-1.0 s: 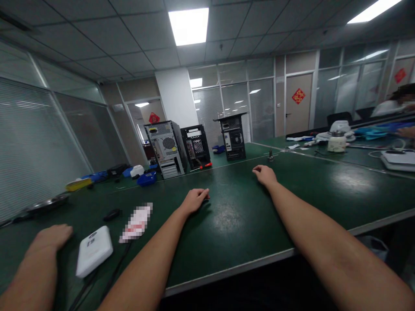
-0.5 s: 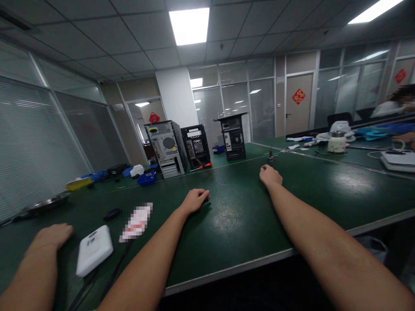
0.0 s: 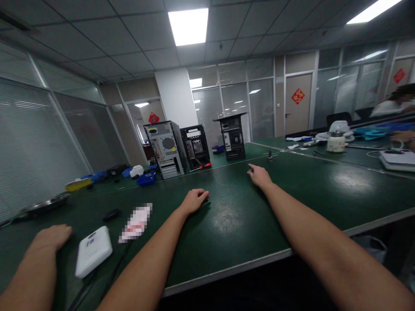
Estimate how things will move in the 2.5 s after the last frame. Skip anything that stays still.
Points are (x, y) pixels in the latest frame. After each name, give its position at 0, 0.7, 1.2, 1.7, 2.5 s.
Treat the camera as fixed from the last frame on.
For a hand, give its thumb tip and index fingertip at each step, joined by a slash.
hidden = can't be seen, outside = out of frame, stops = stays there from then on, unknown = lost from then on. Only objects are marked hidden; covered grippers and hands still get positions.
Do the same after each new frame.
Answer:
small dark metal part: (206, 202) (211, 196) (203, 195) (202, 195) (213, 196)
right hand: (247, 172)/(249, 167) (214, 198)/(205, 189) (228, 182)/(222, 171) (227, 183)/(221, 176) (214, 202)/(211, 192)

